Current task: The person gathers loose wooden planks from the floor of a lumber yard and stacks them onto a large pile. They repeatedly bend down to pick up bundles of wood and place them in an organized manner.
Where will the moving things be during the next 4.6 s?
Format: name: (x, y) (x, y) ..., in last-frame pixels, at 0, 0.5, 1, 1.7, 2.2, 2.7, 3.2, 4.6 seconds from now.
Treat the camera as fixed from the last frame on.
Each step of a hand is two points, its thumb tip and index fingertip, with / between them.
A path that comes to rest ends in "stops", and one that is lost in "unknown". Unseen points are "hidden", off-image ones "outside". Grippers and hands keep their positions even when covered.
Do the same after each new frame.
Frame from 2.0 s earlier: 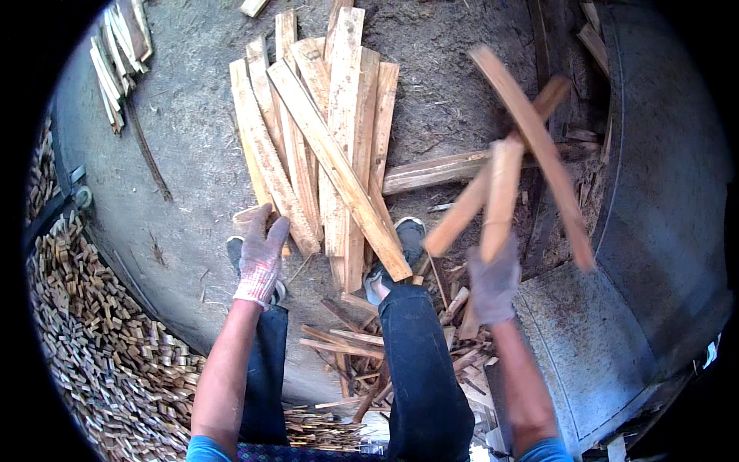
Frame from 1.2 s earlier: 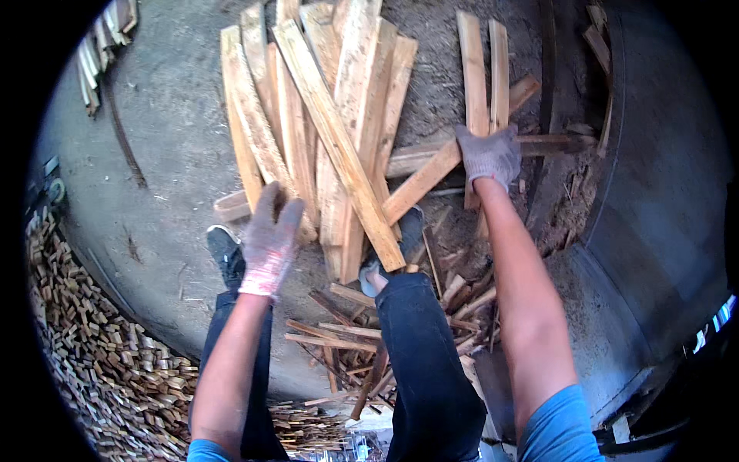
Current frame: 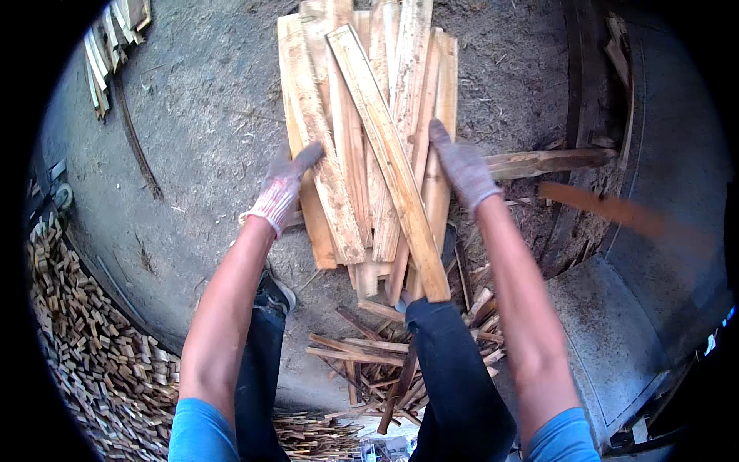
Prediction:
large bundle of pale planks: (372, 144) (368, 146) (357, 153) (279, 250) (195, 420) hidden hidden hidden
pair of narrow planks: (442, 150) (435, 148) (413, 148) (361, 245) outside hidden hidden hidden
left hand: (318, 143)/(306, 142) (311, 142)/(318, 148) (288, 144)/(316, 145) (238, 377)/(241, 296) outside unknown
right hand: (439, 122)/(444, 146) (430, 121)/(408, 128) (430, 116)/(394, 123) (394, 246)/(353, 230) outside/(317, 423) unknown

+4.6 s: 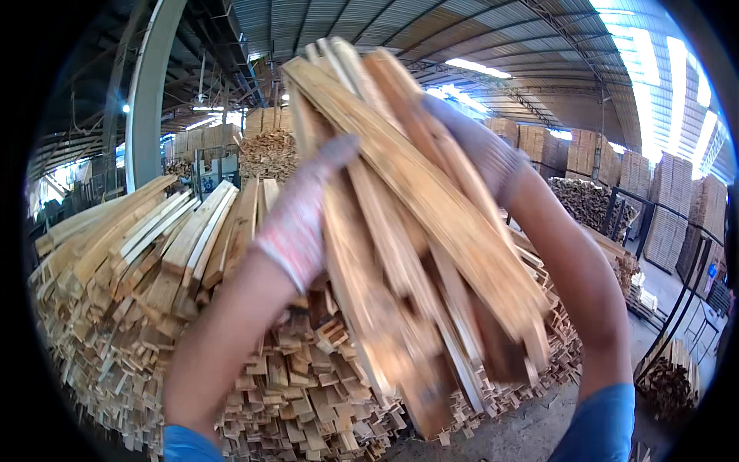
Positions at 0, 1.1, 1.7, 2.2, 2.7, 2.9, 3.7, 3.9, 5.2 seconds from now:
large bundle of pale planks: (410, 219) (374, 201) (346, 202) (403, 230) hidden hidden hidden hidden hidden
left hand: (355, 140)/(369, 149) (410, 246)/(394, 222) (369, 250)/(367, 221) (352, 288)/(351, 245) unknown
right hand: (419, 104)/(397, 133) (407, 223)/(414, 202) (374, 245)/(387, 205) (373, 301)/(403, 273) unknown

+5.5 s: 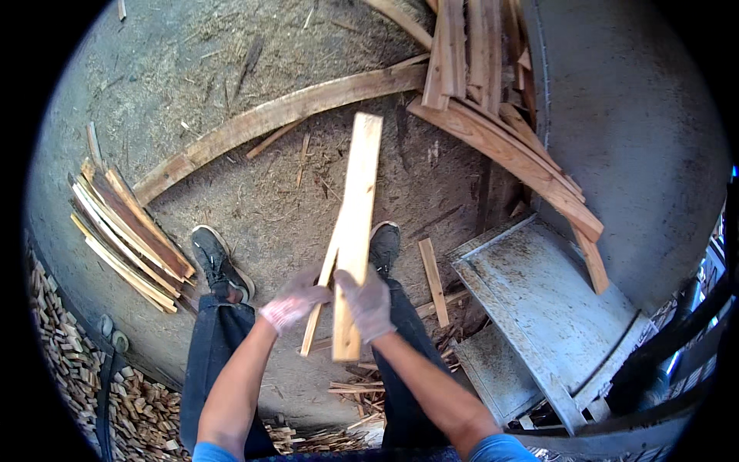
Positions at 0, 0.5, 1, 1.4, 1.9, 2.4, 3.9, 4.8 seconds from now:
short pale plank: (327, 263) (308, 207) (218, 67) (217, 108) (208, 99) stops
pale knotted plank: (358, 231) (288, 239) (245, 66) (239, 111) (242, 92) (242, 92) hidden hidden
tan wooden slat: (442, 52) (442, 52) (424, 58) (256, 181) (207, 144) hidden (208, 158) (208, 158)
wide reddish plank: (508, 156) (508, 156) (508, 156) (508, 156) (512, 157) (204, 196) (154, 122) (154, 122)
bunch of bark-edged wood strips: hidden hidden hidden hidden hidden hidden (396, 78) (425, 151)
left hand: (328, 293)/(326, 273) (296, 352)/(296, 321) (274, 148)/(224, 122) (270, 198)/(243, 164) (280, 237)/(244, 193) (333, 290)/(333, 290) (394, 171)/(373, 165) (408, 194)/(403, 178)
right hand: (335, 271)/(346, 266) (349, 190)/(382, 150) (387, 102)/(406, 110) (327, 270)/(346, 221) (538, 181)/(541, 176) (334, 342)/(352, 290) (452, 179)/(457, 168) (440, 46)/(483, 19)

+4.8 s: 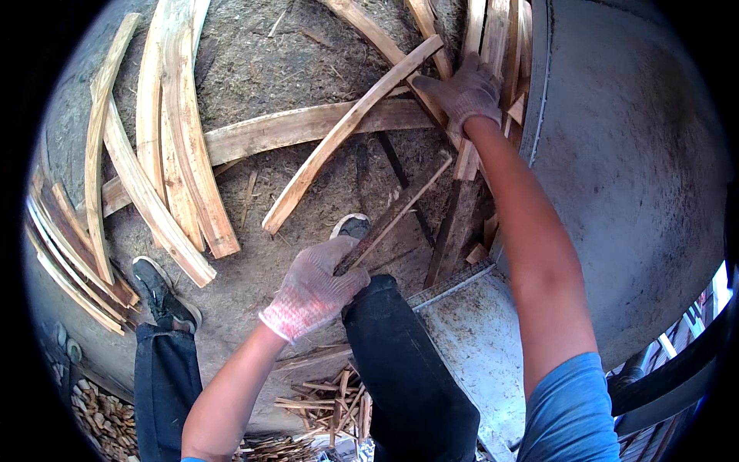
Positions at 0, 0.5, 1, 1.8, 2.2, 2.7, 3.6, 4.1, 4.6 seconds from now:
bunch of bark-edged wood strips: (387, 219) (370, 113) (363, 117) (335, 153) (316, 174) (240, 271) (134, 319) (115, 320) (80, 321)
flat brownish plank: (486, 98) (486, 98) (486, 98) (486, 98) (486, 98) (412, 124) (158, 161) stops
long tan plank: (526, 248) (526, 248) (526, 248) (526, 248) (526, 248) (526, 248) (508, 259) (185, 187) (130, 160)
left hand: (363, 268)/(359, 247) (347, 147)/(351, 103) (332, 149)/(328, 120) (340, 176)/(328, 161) (305, 203)/(300, 202) (255, 350)/(256, 328) (173, 390)/(178, 359) (152, 376)/(162, 368) (126, 397)/(139, 367)
right hand: (425, 80)/(483, 56) (454, 80)/(467, 71) (417, 81)/(458, 48) (333, 204)/(359, 170) (334, 223)/(367, 177) (364, 198)/(384, 193) (497, 265)/(506, 262) (193, 206)/(235, 173) (398, 192)/(413, 182)

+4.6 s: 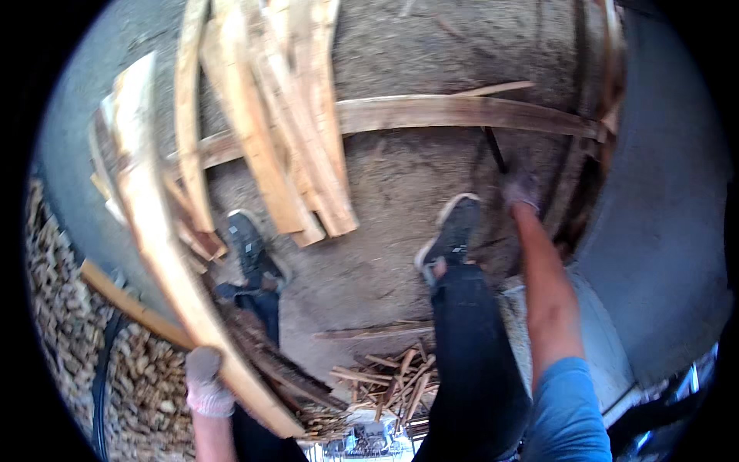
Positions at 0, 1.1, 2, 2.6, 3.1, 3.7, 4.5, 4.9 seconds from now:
wide reddish plank: (188, 110) (188, 110) (227, 129) (234, 125) (242, 131) (242, 131) (233, 143) hidden
bunch of bark-edged wood strips: (173, 266) (145, 198) (139, 205) stops
flat brownish plank: (306, 133) (306, 133) (306, 133) (306, 133) (306, 133) (306, 133) (269, 127) hidden
long tan plank: (252, 121) (252, 121) (252, 121) (252, 121) (252, 121) (252, 121) (240, 137) hidden
thin dark stick: (502, 167) hidden (458, 89) (447, 37) (249, 153) (184, 147) (131, 182) hidden
short reddish plank: hidden hidden hidden hidden (555, 62) (537, 63) (224, 140) hidden
small bundle of pale planks: hidden (274, 108) (274, 108) (274, 108) (274, 108) (274, 108) (259, 123) (187, 358)
left hand: (209, 347)/(226, 318) (166, 242)/(136, 217) (267, 192)/(240, 172) (268, 194)/(243, 173) (220, 198)/(216, 182) (210, 183)/(213, 179) (270, 184)/(277, 172) (266, 441)/(273, 393)
right hand: (498, 182)/(511, 174) (383, 108)/(384, 80) (512, 37)/(534, 27) (487, 16)/(482, 19) (290, 81)/(318, 67) (515, 123)/(538, 131) (292, 165)/(302, 172) (311, 427)/(329, 384)

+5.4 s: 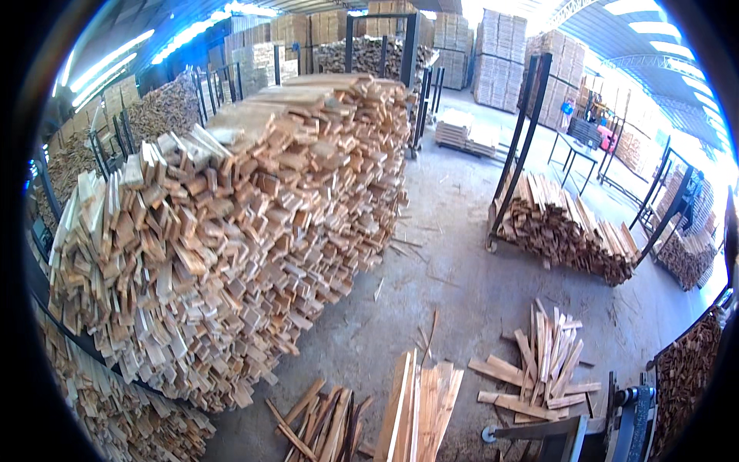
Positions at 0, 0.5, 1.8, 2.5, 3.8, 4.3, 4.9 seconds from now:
small bundle of pale planks: (416, 416) (439, 231) (371, 87) hidden hidden hidden hidden
left hand: outside (428, 310)/(418, 302) (435, 165)/(425, 160) (421, 234)/(418, 235) (553, 260)/(552, 264) (565, 323)/(571, 330) (548, 343)/(554, 350)
right hand: outside (453, 298)/(456, 286) (362, 89)/(361, 83) (480, 306)/(477, 324) (483, 294)/(474, 296) (511, 326)/(501, 331) (527, 334)/(513, 341)

